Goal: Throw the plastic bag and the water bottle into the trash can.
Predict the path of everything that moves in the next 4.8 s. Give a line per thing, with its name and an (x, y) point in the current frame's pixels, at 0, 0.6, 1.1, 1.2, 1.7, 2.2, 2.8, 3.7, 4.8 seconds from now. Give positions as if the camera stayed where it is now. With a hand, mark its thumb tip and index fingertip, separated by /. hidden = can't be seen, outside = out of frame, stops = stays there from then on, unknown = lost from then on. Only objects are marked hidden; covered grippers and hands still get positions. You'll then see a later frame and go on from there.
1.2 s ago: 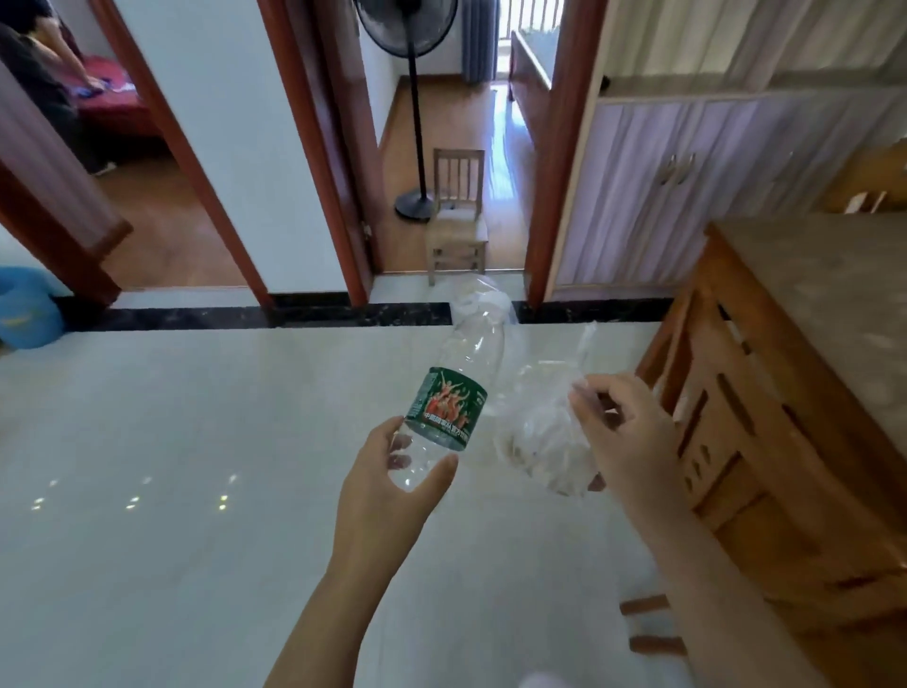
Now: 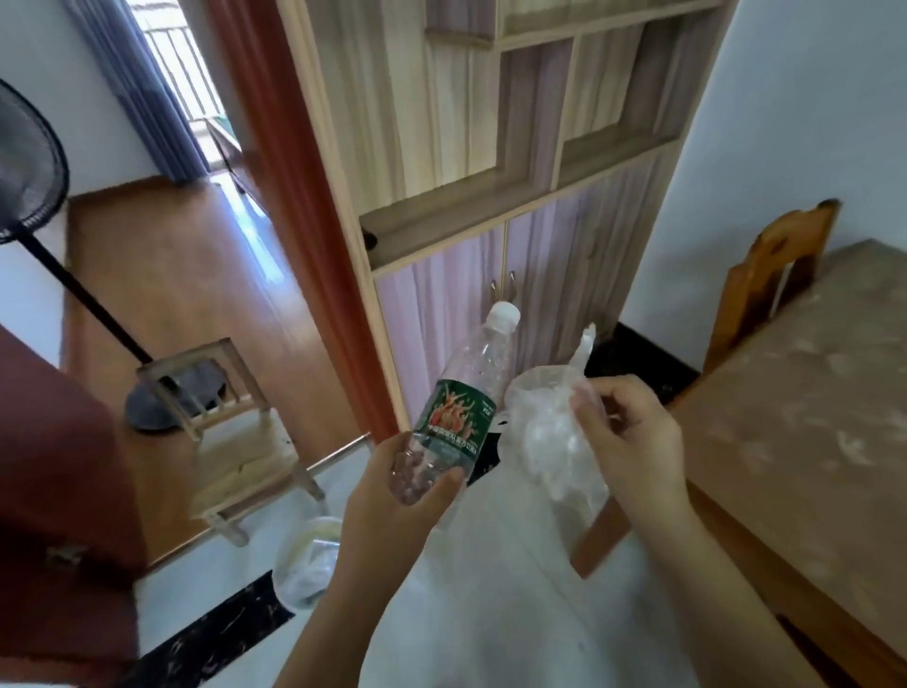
clear water bottle with green label: (458, 404) (584, 194) (690, 138) (709, 124) (801, 96) outside outside outside outside
crumpled white plastic bag: (556, 433) (624, 287) (725, 259) (747, 249) (845, 246) outside outside outside outside
left hand: (456, 468)/(423, 435) (576, 224)/(561, 209) (666, 169)/(666, 149) (685, 155)/(685, 135) (774, 118)/(776, 107) (897, 112)/(900, 108) outside outside outside
right hand: (577, 396)/(571, 396) (647, 209)/(646, 206) (746, 161)/(744, 159) (766, 143)/(764, 143) (860, 126)/(863, 119) outside outside outside outside

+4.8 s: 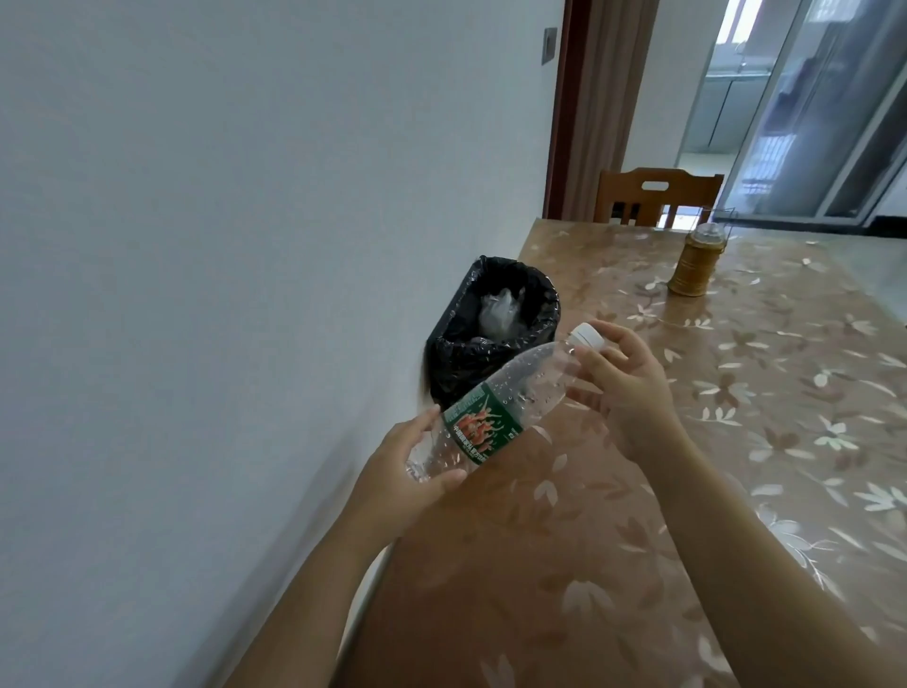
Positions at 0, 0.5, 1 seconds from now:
clear water bottle with green label: (500, 406) (574, 304) (505, 309)
left hand: (471, 466)/(439, 398) (471, 345)/(469, 328) (465, 353)/(471, 341)
right hand: (575, 344)/(581, 327) (667, 287)/(693, 280) (522, 295)/(527, 283)

